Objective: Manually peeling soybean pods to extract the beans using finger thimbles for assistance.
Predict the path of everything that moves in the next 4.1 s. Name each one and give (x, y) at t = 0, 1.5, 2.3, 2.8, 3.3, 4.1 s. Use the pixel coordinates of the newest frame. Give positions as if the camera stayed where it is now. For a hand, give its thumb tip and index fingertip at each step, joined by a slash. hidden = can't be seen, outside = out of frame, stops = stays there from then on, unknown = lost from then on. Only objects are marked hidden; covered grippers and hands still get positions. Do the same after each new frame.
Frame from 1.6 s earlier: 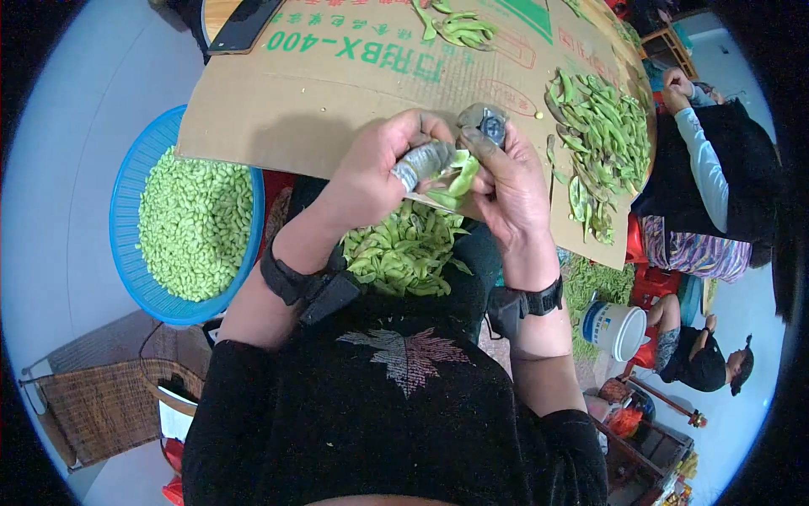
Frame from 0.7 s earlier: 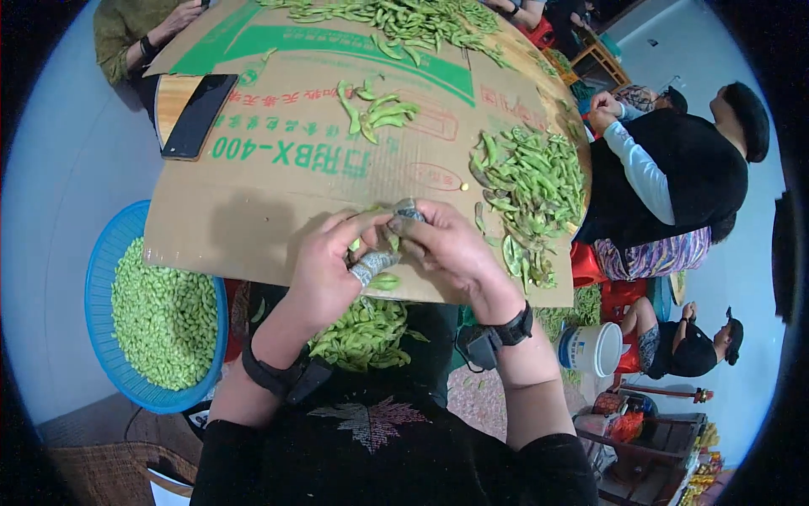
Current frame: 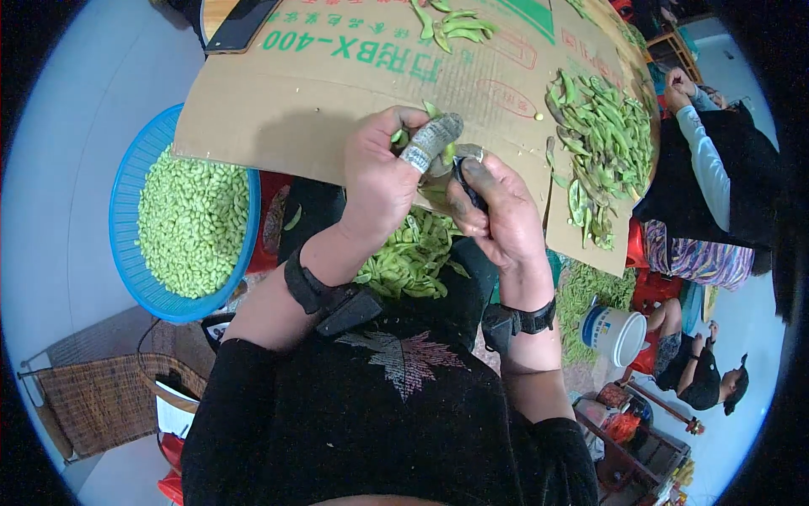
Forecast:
small black peeling blade: (469, 183) (505, 47) (478, 166) (478, 177) (471, 169) (459, 156)
green soybean pod: (444, 147) (441, 229) hidden hidden hidden hidden
green soybean pod: (470, 24) (481, 44) (459, 138) (463, 150) (442, 135) (434, 185)
left hand: (438, 137)/(441, 128) (432, 206)/(461, 196) (446, 124)/(451, 114) (449, 146)/(453, 128) (434, 150)/(444, 133) (413, 183)/(418, 156)
right hand: (472, 165)/(448, 165) (492, 50)/(503, 42) (484, 149)/(466, 155) (479, 161)/(466, 168) (471, 152)/(459, 161) (439, 165)/(440, 140)

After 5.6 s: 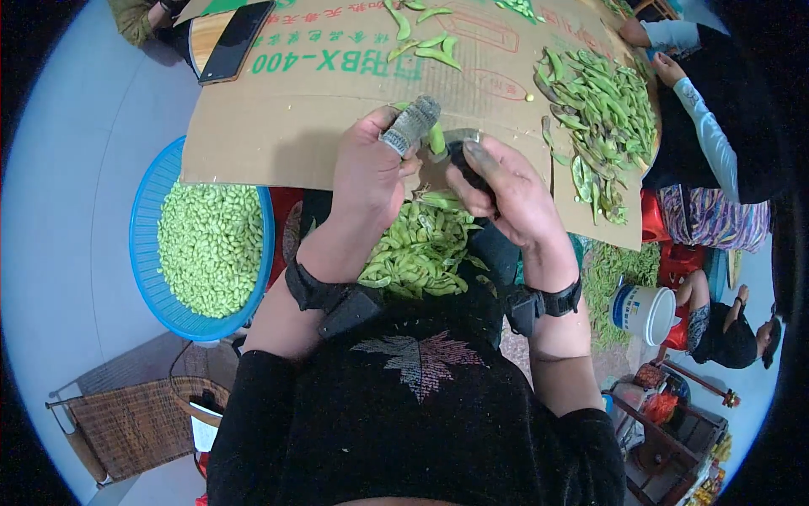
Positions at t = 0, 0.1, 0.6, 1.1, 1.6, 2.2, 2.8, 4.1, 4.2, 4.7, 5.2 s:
small black peeling blade: (466, 170) (467, 173) (459, 191) hidden hidden hidden (467, 138) (499, 152) (499, 143) (490, 150) (456, 145)
green soybean pod: (436, 137) (437, 139) (432, 161) (429, 135) (450, 139) (481, 196) (478, 164) (497, 203) (495, 192) (470, 194) (450, 244)
left hand: (419, 126)/(423, 112) (421, 129)/(426, 115) (425, 149)/(436, 140) (442, 166)/(444, 149) (441, 161)/(457, 136) (453, 180)/(462, 115) (459, 179)/(461, 146) (465, 192)/(468, 168) (461, 192)/(463, 167) (439, 191)/(453, 170) (219, 179)/(223, 167)
right hand: (467, 145)/(450, 166) (467, 149)/(447, 169) (456, 166)/(442, 175) (461, 176)/(463, 173) (480, 159)/(464, 168) (462, 145)/(451, 143) (476, 146)/(467, 132) (483, 166)/(480, 145) (481, 158)/(478, 144) (467, 154)/(467, 139) (458, 147)/(453, 143)

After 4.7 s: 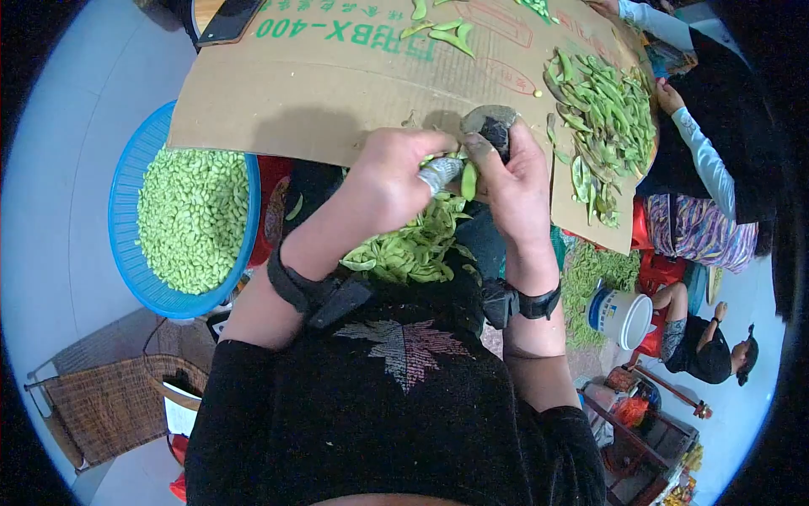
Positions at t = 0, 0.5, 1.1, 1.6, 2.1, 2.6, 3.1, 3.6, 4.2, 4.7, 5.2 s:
small black peeling blade: (496, 137) (460, 128) (465, 92) hidden hidden hidden hidden (492, 120) (469, 33) (452, 127) (445, 142)
green soybean pod: (469, 180) (446, 229) hidden hidden hidden hidden hidden hidden hidden hidden hidden
green soybean pod: hidden hidden (422, 85) (440, 132) (439, 137) (468, 145) (476, 142) (465, 102) hidden hidden hidden
green soybean pod: hidden hidden (463, 30) (463, 30) (463, 30) (463, 30) (463, 30) (463, 30) (445, 28) (421, 92) (425, 116)
left hand: (438, 174)/(454, 153) (205, 145)/(210, 132) (374, 148)/(395, 112) (422, 123)/(435, 111) (429, 119)/(434, 106) (451, 107)/(467, 109) (468, 126)/(477, 118) (442, 101)/(459, 82) (421, 128)/(446, 109) (401, 77)/(416, 68) (413, 93)/(429, 89)
right hand: (472, 138)/(473, 123) (463, 130)/(457, 126) (449, 105)/(450, 106) (470, 133)/(452, 146) (462, 141)/(445, 157) (488, 150)/(483, 158) (491, 142)/(488, 137) (476, 112)/(474, 117) (464, 37)/(466, 27) (449, 97)/(432, 115) (443, 120)/(430, 134)

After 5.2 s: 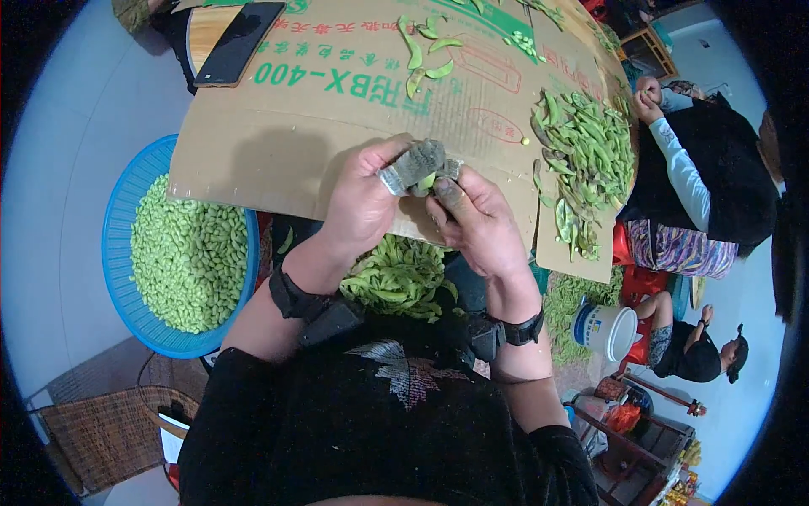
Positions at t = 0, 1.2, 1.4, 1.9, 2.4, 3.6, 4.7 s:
small black peeling blade: (442, 202) (471, 165) (455, 153) (434, 72) (446, 172) (464, 173) (487, 147)
green soybean pod: (426, 181) (432, 197) (433, 199) (436, 175) hidden hidden hidden
green soybean pod: (413, 83) (413, 83) (413, 83) (414, 74) (418, 165) (421, 156) hidden
green soybean pod: (439, 71) (439, 71) (439, 71) (439, 71) (439, 71) (439, 71) (465, 131)
left hand: (415, 157)/(429, 152) (432, 205)/(460, 166) (413, 193)/(433, 171) (352, 121)/(372, 126) (390, 138)/(406, 130) (419, 165)/(423, 154) (445, 169)/(455, 155)
right hand: (441, 182)/(429, 195) (450, 170)/(448, 153) (447, 160)/(440, 149) (432, 81)/(436, 72) (427, 145)/(409, 150) (447, 167)/(444, 176) (482, 141)/(476, 152)

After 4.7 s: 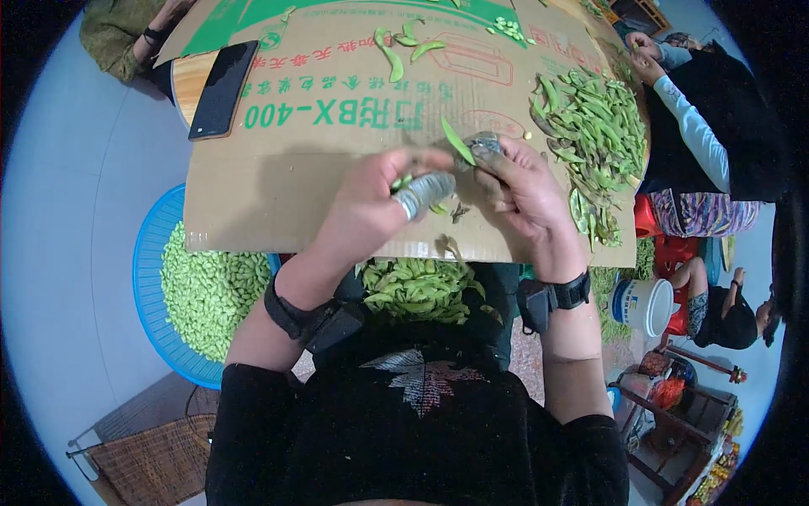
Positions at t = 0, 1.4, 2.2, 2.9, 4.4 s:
small black peeling blade: (484, 154) (441, 203) (438, 69) (472, 164) (450, 197)
green soybean pod: (458, 142) (403, 153) (429, 195) hidden hidden
green soybean pod: (427, 49) (427, 49) (410, 70) (410, 94) (421, 178)
left hand: (442, 188)/(451, 169) (423, 166)/(424, 155) (397, 148)/(413, 134) (438, 180)/(443, 166) (406, 160)/(410, 152)
right hand: (478, 148)/(473, 161) (443, 179)/(434, 186) (439, 73)/(445, 60) (448, 157)/(454, 149) (449, 180)/(430, 195)

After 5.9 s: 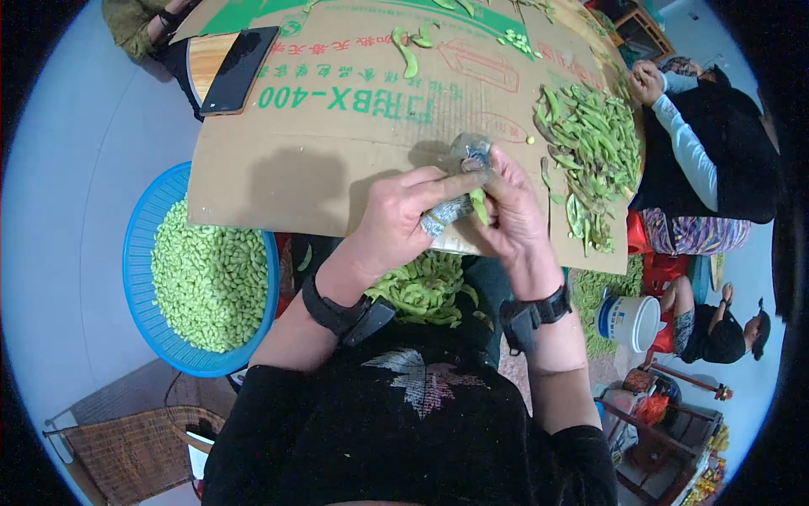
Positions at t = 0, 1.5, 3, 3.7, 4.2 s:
small black peeling blade: (475, 159) (457, 183) (445, 49) (461, 193) (456, 203)
green soybean pod: (408, 61) (428, 163) (465, 220) hidden hidden
green soybean pod: hidden hidden (428, 45) (445, 171) (440, 179)
left hand: (449, 206)/(478, 172) (411, 141)/(414, 140) (458, 206)/(482, 191) (428, 156)/(437, 145) (427, 161)/(437, 151)
right hand: (473, 165)/(466, 152) (450, 163)/(438, 174) (434, 53)/(445, 50) (462, 173)/(452, 183) (456, 181)/(445, 192)

